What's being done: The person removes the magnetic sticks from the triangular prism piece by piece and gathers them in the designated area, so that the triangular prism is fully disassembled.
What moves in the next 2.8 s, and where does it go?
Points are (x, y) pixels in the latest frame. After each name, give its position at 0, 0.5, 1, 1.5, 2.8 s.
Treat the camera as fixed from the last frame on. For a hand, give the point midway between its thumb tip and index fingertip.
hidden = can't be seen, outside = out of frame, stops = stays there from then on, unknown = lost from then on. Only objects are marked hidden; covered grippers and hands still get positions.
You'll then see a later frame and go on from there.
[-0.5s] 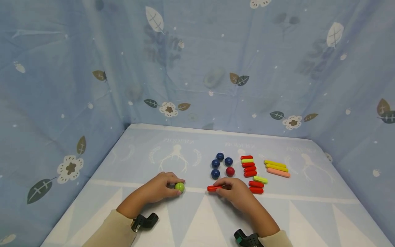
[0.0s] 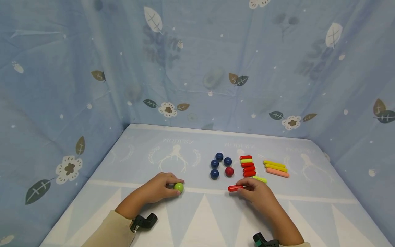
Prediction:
short red magnetic stick: (235, 188) (250, 191) (255, 190) (256, 194) (256, 195)
green magnetic ball: (179, 187) (179, 186) (179, 186) (179, 187) (209, 193)
left hand: (181, 188) (181, 187) (180, 187) (181, 187) (210, 194)
right hand: (235, 188) (250, 190) (256, 191) (258, 195) (268, 185)

